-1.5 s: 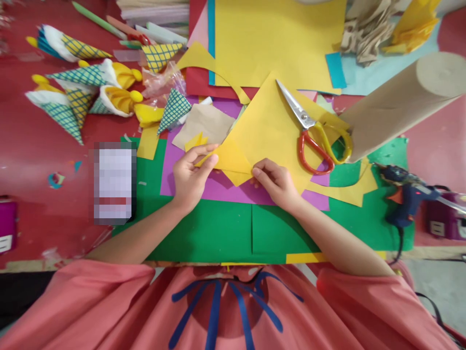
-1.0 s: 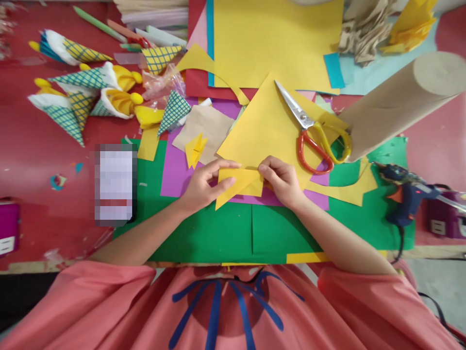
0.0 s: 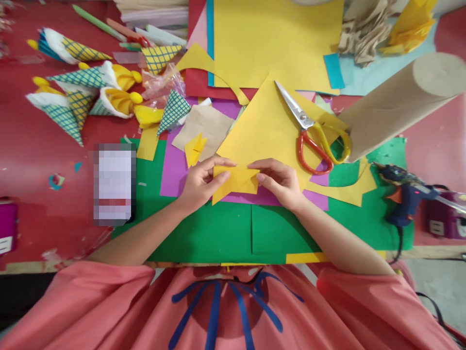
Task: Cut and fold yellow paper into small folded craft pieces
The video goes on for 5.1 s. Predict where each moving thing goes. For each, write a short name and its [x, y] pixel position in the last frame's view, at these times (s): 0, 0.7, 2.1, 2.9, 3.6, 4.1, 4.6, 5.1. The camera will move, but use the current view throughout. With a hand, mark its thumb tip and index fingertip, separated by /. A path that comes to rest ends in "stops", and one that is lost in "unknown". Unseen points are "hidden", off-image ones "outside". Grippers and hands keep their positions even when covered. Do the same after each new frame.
small folded yellow paper: [236, 180] [236, 178] [235, 200] [234, 200] [237, 190] [237, 181] [238, 180] [238, 188]
left hand: [231, 173]/[233, 165] [230, 174]/[231, 164] [241, 184]/[240, 187] [240, 185]/[239, 188] [240, 182]/[239, 183] [236, 176]/[234, 177] [233, 172]/[234, 173] [238, 181]/[241, 181]
right hand: [255, 175]/[247, 169] [257, 169]/[251, 169] [242, 183]/[247, 188] [245, 184]/[245, 188] [250, 175]/[250, 180] [251, 172]/[250, 176] [253, 170]/[254, 175] [248, 180]/[248, 184]

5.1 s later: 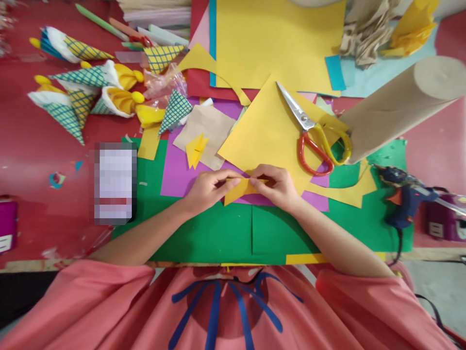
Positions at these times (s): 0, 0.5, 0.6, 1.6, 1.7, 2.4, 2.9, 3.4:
small folded yellow paper: [239, 189] [239, 187] [240, 187] [243, 182] [242, 178] [244, 170] [243, 176] [235, 170]
left hand: [239, 181]/[242, 182] [236, 175]/[234, 180] [236, 175]/[234, 180] [228, 166]/[226, 176] [225, 165]/[225, 172] [226, 173]/[231, 168] [230, 176]/[225, 144] [235, 178]/[238, 160]
right hand: [249, 180]/[249, 185] [252, 172]/[256, 182] [252, 171]/[256, 181] [262, 162]/[264, 175] [265, 159]/[263, 168] [260, 172]/[255, 166] [260, 168]/[258, 178] [249, 175]/[249, 163]

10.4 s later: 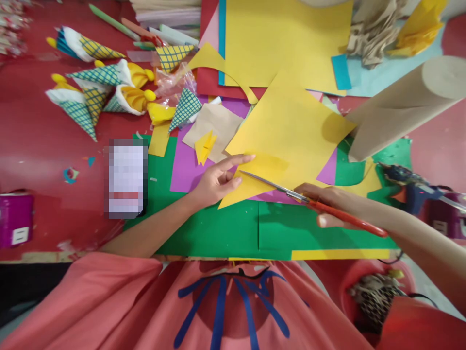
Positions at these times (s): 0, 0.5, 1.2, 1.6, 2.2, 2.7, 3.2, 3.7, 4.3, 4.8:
small folded yellow paper: [248, 183] [247, 183] [241, 179] [241, 175] [242, 179] [239, 167] [243, 168] [243, 167] [243, 160] [248, 158]
scissors with red and yellow handles: [306, 200] [305, 201] [307, 192] [308, 138] stops
rectangular yellow paper offcut: hidden hidden [260, 153] [245, 144] [253, 146] [288, 101] stops
left hand: [241, 180]/[253, 155] [241, 182]/[254, 157] [241, 172]/[245, 148] [242, 167]/[242, 145] [241, 173]/[244, 145] [235, 163]/[241, 151] [246, 175]/[249, 152] [247, 180]/[250, 149] [243, 174]/[238, 141] [236, 162]/[237, 148]
right hand: [313, 226]/[294, 201] [307, 223]/[292, 204] [305, 211]/[297, 192] [307, 153]/[312, 133] [258, 150]/[259, 128] [267, 153]/[273, 133] [253, 169]/[249, 163] [243, 186]/[246, 162] [257, 168]/[251, 158] [264, 163]/[257, 151]

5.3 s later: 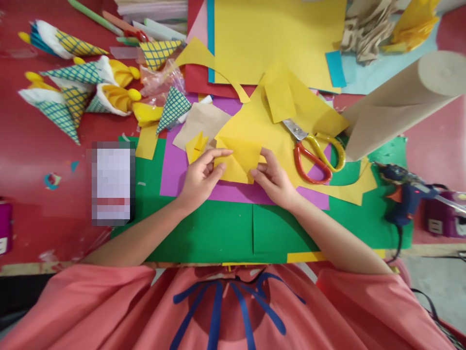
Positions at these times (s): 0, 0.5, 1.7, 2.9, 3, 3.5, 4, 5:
small folded yellow paper: [238, 160] [239, 170] [238, 168] [236, 174] stops
left hand: [228, 164]/[231, 152] [231, 170]/[237, 163] [229, 169]/[235, 152] [239, 178]/[227, 144] stops
right hand: [252, 170]/[249, 151] [256, 164]/[247, 164] [244, 182]/[241, 180] [242, 181]/[244, 164] [244, 178]/[245, 169] [243, 177]/[247, 177] stops

